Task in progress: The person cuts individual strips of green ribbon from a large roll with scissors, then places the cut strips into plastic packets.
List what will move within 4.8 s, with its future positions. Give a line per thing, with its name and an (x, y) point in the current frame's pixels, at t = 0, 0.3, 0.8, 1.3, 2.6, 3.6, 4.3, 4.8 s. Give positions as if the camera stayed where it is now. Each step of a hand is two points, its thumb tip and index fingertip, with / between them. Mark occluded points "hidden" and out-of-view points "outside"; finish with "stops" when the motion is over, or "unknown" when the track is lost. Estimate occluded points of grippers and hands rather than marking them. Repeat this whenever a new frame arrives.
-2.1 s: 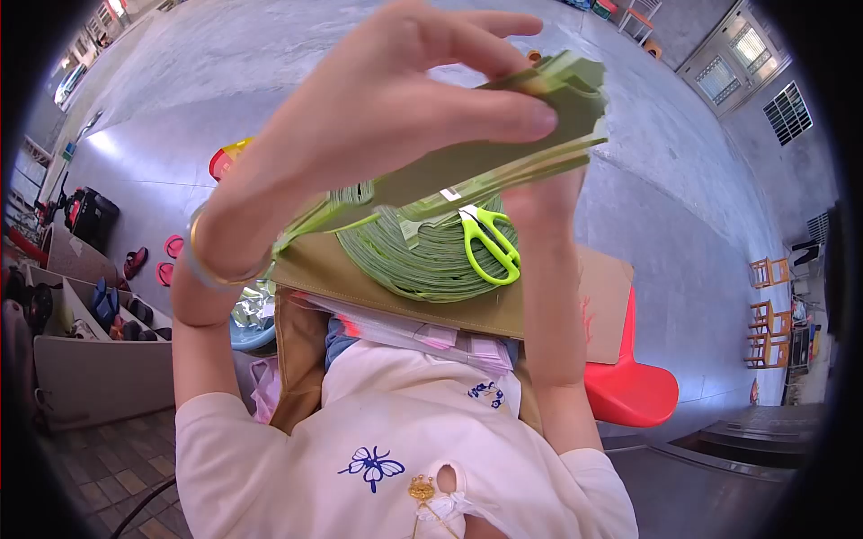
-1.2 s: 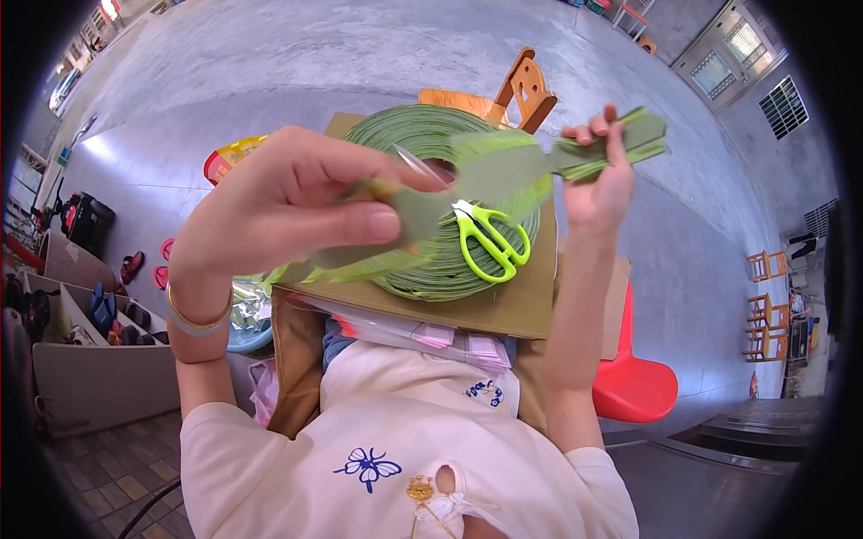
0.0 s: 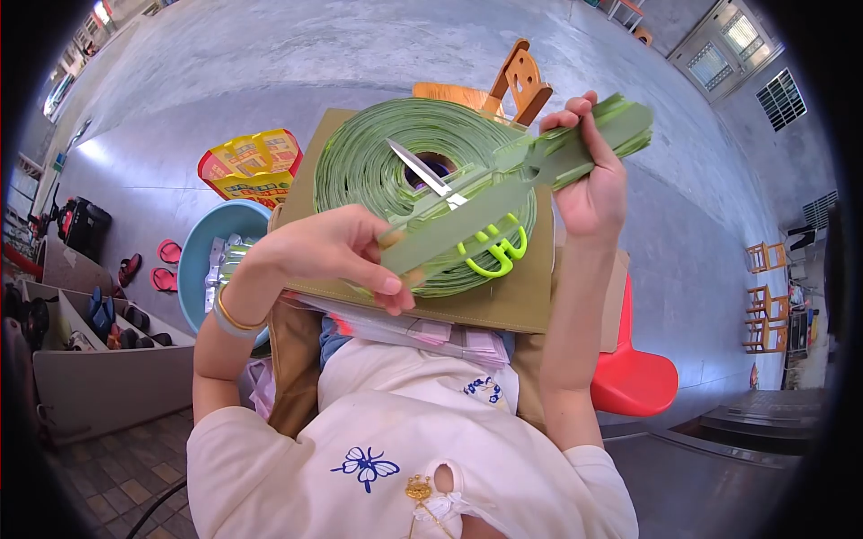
cut green ribbon strip: (519, 182) (488, 203) (454, 234) (447, 256) (441, 257) (435, 265) (428, 279) (423, 283)
left hand: (397, 293)/(412, 281) (334, 292)/(352, 283) (453, 203)/(459, 189) (424, 215)/(431, 170) (408, 247)/(432, 204) (407, 251)/(407, 215) (398, 269)/(411, 236) (392, 262)/(398, 238)
right hand: (597, 118)/(588, 94) (586, 134)/(581, 113) (485, 170)/(421, 182) (421, 263)/(395, 262) (424, 260)/(406, 271) (411, 258)/(393, 266) (407, 277)/(389, 284) (410, 279)/(388, 289)

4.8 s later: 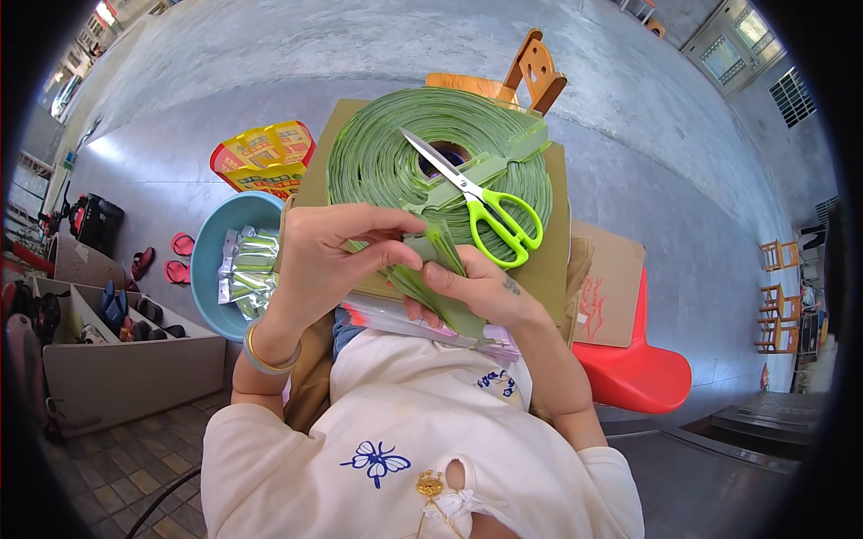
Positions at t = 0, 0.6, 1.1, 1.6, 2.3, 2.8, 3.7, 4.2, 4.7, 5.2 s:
cut green ribbon strip: (437, 272) (431, 264) (433, 271) (450, 258) (480, 226) (499, 222) (491, 226) (493, 222) (490, 212) (504, 223)
left hand: (405, 250)/(412, 226) (396, 234)/(403, 220) (395, 254)/(406, 222) (418, 209)/(423, 191) (464, 222)/(466, 211) (470, 247)/(452, 229) (460, 240)/(453, 235) (478, 245)/(477, 227) (463, 260)/(479, 229) (434, 295)/(470, 287)
right hand: (424, 268)/(401, 278) (411, 272)/(401, 275) (415, 276)/(399, 279) (431, 247)/(422, 267) (511, 187)/(479, 180) (527, 194)/(497, 180) (510, 193)/(480, 186) (521, 193)/(489, 176) (480, 209)/(452, 204) (512, 194)/(481, 183)

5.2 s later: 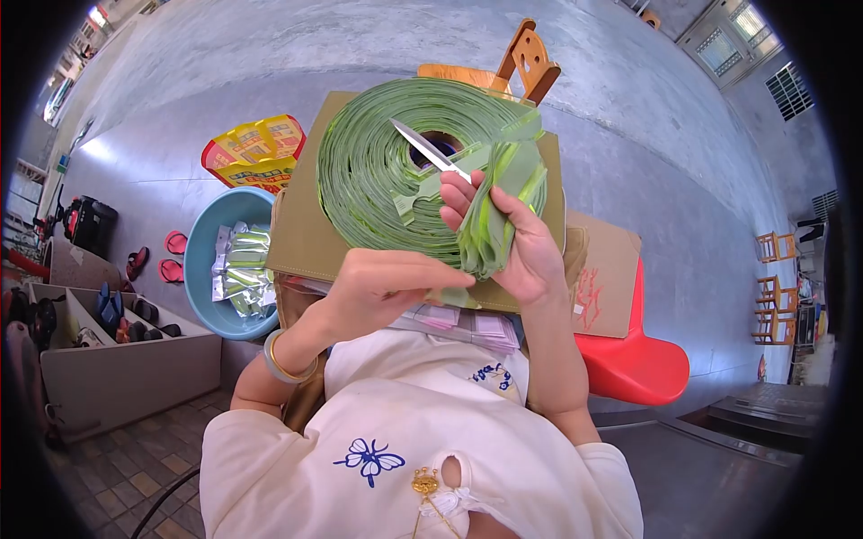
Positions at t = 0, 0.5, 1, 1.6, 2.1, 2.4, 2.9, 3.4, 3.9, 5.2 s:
cut green ribbon strip: (496, 213) (493, 224) (504, 211) (522, 201) (443, 258) (440, 267) (440, 290) (438, 278) (442, 261) (433, 258)
left hand: (426, 288)/(463, 279) (444, 280)/(463, 270) (455, 264)/(444, 242) (459, 269)/(462, 245) (406, 263)/(429, 216) (411, 271)/(424, 229) (409, 297)/(419, 259) (398, 264)/(402, 255) (401, 258)/(411, 234) (413, 232)/(414, 210)
right hand: (504, 183)/(472, 172) (500, 190)/(457, 176) (513, 190)/(488, 179) (521, 197)/(489, 184) (455, 257)/(425, 274) (453, 273)/(420, 279) (462, 292)/(427, 317) (448, 284)/(419, 296) (434, 262)/(425, 281) (426, 263)/(412, 266)

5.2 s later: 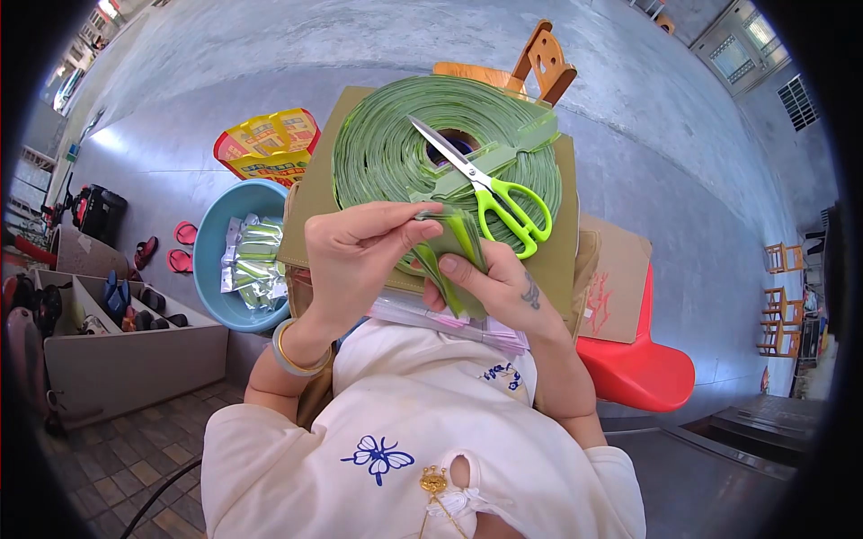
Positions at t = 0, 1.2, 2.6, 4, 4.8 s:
cut green ribbon strip: (452, 256) (517, 197) (530, 191) (535, 164) (473, 231)
clear plastic packet: hidden hidden hidden (456, 238) (430, 147)
left hand: (433, 230)/(434, 207) (392, 310)/(396, 306) (198, 178)/(194, 146) (459, 203)/(468, 174) (417, 185)/(428, 151)
right hand: (444, 261)/(429, 263) (521, 200)/(493, 216) (537, 194)/(504, 207) (534, 167)/(503, 172) (478, 235)/(451, 251)

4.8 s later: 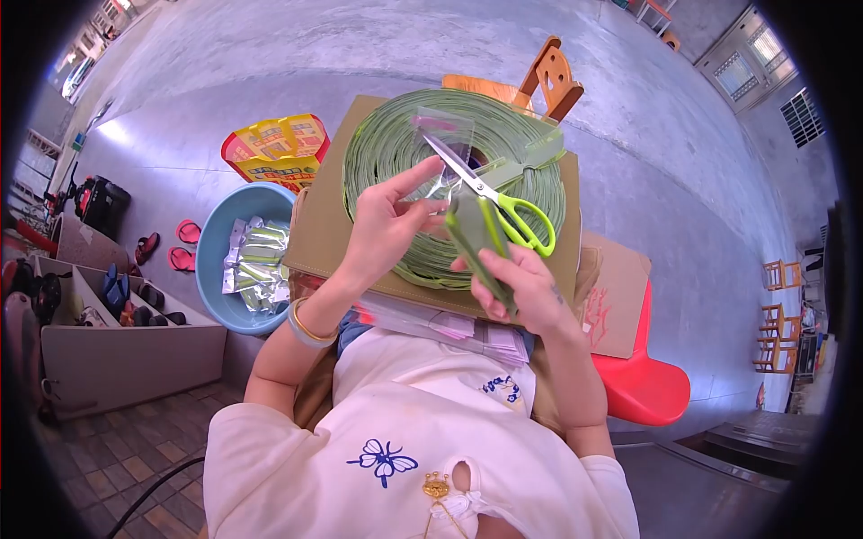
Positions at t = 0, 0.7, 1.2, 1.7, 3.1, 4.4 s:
cut green ribbon strip: (481, 245) (463, 250) (476, 233) (463, 214) (426, 188) (430, 203)
clear plastic packet: (442, 162) (422, 154) (452, 142) (449, 178) (423, 180) (428, 200)
left hand: (428, 198)/(440, 165) (440, 239)/(481, 204) (438, 235)/(471, 221) (443, 243)/(476, 224) (445, 257)/(423, 204) (424, 266)/(443, 253)
right hand: (486, 249)/(459, 264) (464, 258)/(447, 273) (464, 241)/(458, 250) (488, 243)/(465, 258) (462, 266)/(469, 255) (656, 268)/(660, 264)

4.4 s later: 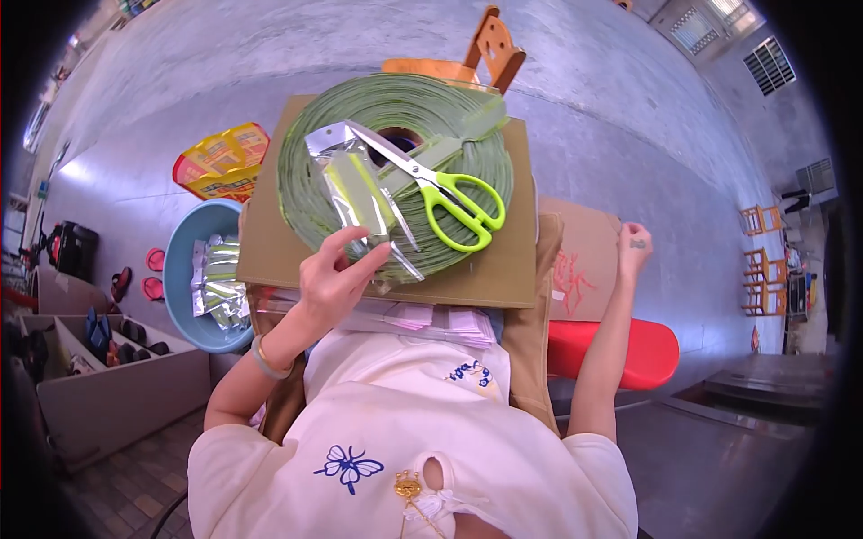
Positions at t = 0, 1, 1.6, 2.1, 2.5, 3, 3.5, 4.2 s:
cut green ribbon strip: (357, 195) (365, 231) (362, 238) (364, 242) (354, 246) (218, 264) stops
green-handled scissors: (426, 178) (426, 178) (426, 178) (426, 178) (426, 178) (425, 178) (534, 192) (590, 180)
clear plastic packet: (355, 193) (363, 220) (359, 228) (361, 232) (349, 229) (215, 262) stops
left hand: (365, 261)/(379, 245) (366, 305)/(356, 294) (352, 299)/(351, 304) (357, 301)/(352, 306) (352, 299)/(357, 308) (209, 273)/(208, 279) (407, 155)/(391, 145) (35, 210)/(52, 198)
right hand: (624, 226)/(628, 222) (394, 296)/(398, 286) (393, 288)/(400, 293) (391, 273)/(404, 268) (388, 280)/(406, 273) (469, 221)/(472, 209) (519, 200)/(529, 187) (545, 198)/(549, 199)

